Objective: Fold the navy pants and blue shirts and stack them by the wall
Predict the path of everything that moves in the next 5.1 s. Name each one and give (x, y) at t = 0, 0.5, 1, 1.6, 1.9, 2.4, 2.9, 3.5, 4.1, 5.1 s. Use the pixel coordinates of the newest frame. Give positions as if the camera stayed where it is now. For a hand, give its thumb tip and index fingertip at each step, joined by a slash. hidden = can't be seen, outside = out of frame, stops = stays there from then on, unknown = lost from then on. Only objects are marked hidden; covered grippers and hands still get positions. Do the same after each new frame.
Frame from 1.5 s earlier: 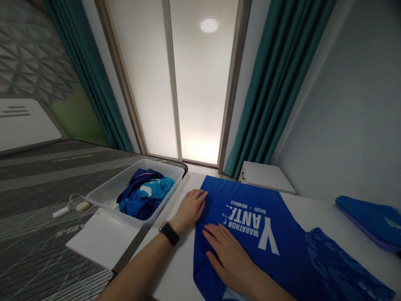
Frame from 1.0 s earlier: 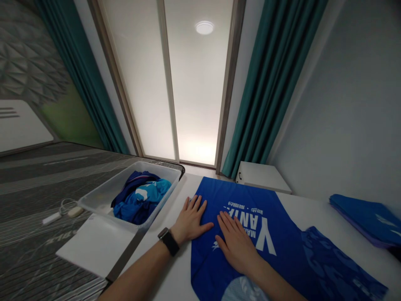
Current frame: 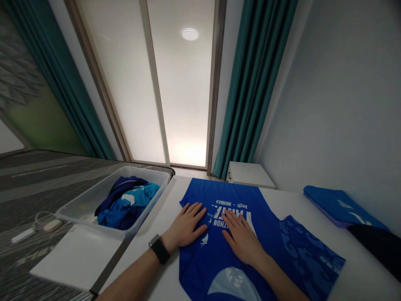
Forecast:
left hand: (205, 226)/(206, 208) (177, 201)/(181, 201) (178, 201)/(182, 202) (178, 203)/(183, 202) (178, 203)/(182, 202) (183, 199)/(183, 201) (184, 203)/(186, 195) (195, 221)/(190, 203) (184, 215)/(184, 202) (189, 225)/(189, 205)
right hand: (223, 230)/(221, 215) (223, 231)/(221, 216) (221, 212)/(218, 210) (214, 207)/(214, 208) (213, 207)/(212, 208) (220, 207)/(217, 203) (221, 211)/(217, 208) (193, 209)/(189, 199) (193, 209)/(190, 198) (192, 211)/(194, 197)

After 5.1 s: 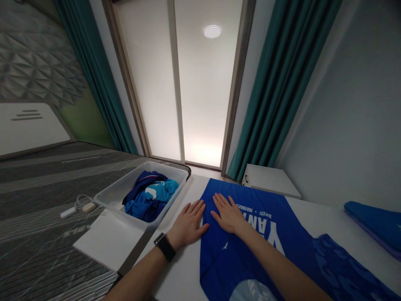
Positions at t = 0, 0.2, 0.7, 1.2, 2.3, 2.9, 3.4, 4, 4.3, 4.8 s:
left hand: (208, 225)/(207, 206) (208, 226)/(207, 205) (208, 226)/(207, 205) (218, 215)/(217, 199) unknown
right hand: (211, 211)/(212, 197) (210, 222)/(206, 206) (229, 231)/(226, 213) (235, 218)/(230, 205) (222, 224)/(221, 207) (256, 234)/(252, 216) (319, 244)/(309, 230) (360, 262)/(356, 255) (375, 274)/(370, 275) (360, 258)/(356, 248)

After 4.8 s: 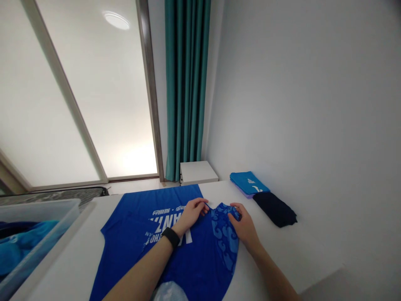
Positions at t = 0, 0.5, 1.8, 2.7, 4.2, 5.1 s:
royal blue marathon T-shirt: (167, 230) (165, 231) (166, 235) (166, 235) (164, 237) (164, 238)
left hand: (204, 203)/(209, 204) (202, 199)/(203, 202) (195, 208)/(197, 200) (193, 204)/(196, 201) (171, 208)/(172, 212) (159, 216)/(164, 218)
right hand: (230, 213)/(230, 207) (208, 242)/(195, 226) (207, 207)/(208, 209) (217, 249)/(217, 246) (212, 252)/(206, 257) (181, 231)/(178, 231)

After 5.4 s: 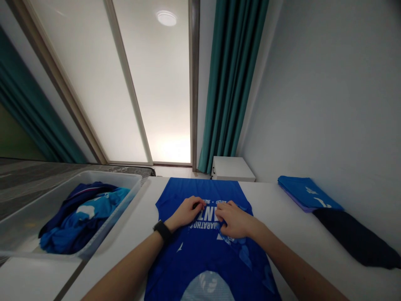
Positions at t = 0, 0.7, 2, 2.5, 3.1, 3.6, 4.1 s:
left hand: (201, 205)/(205, 208) (211, 215)/(210, 220) (211, 215)/(213, 216) (202, 237)/(210, 232) (221, 248)/(227, 225) (219, 249)/(227, 226) (240, 217)/(243, 210)
right hand: (224, 226)/(221, 224) (231, 206)/(225, 204) (237, 200)/(231, 191) (238, 200)/(233, 191) (237, 200)/(232, 192) (248, 195)/(243, 191) (260, 209)/(247, 205)

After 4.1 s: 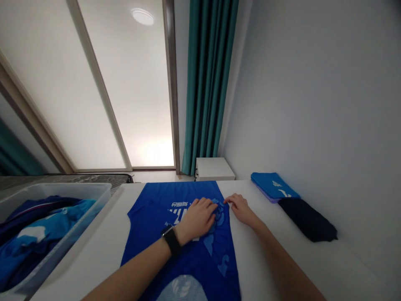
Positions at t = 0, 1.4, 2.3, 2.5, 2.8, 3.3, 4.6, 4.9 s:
left hand: (214, 216)/(218, 209) (187, 211)/(188, 212) (187, 212)/(190, 212) (207, 204)/(210, 203) (222, 204)/(218, 205) (221, 203)/(217, 205) (224, 198)/(222, 201) (218, 199)/(218, 198)
right hand: (235, 206)/(224, 204) (219, 202)/(221, 205) (228, 200)/(221, 200) (226, 201)/(221, 201) (225, 200)/(223, 202) (225, 217)/(229, 223) (213, 244)/(215, 221) (219, 235)/(216, 218)

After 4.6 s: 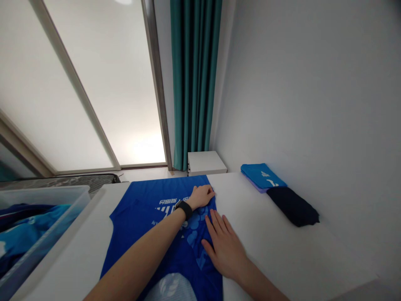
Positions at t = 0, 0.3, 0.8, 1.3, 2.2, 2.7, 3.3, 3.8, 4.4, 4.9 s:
left hand: (214, 192)/(212, 196) (207, 194)/(207, 193) (195, 193)/(196, 195) (197, 195)/(199, 188) (179, 202)/(185, 197) (187, 225)/(191, 211) (184, 221)/(189, 212) (186, 224)/(193, 216) (205, 272)/(202, 268) (214, 279)/(207, 281)
right hand: (202, 240)/(204, 217) (208, 230)/(205, 213) (216, 202)/(207, 197) (209, 197)/(209, 199) (213, 202)/(212, 200) (212, 202)/(213, 202) (216, 199)/(216, 201) stops

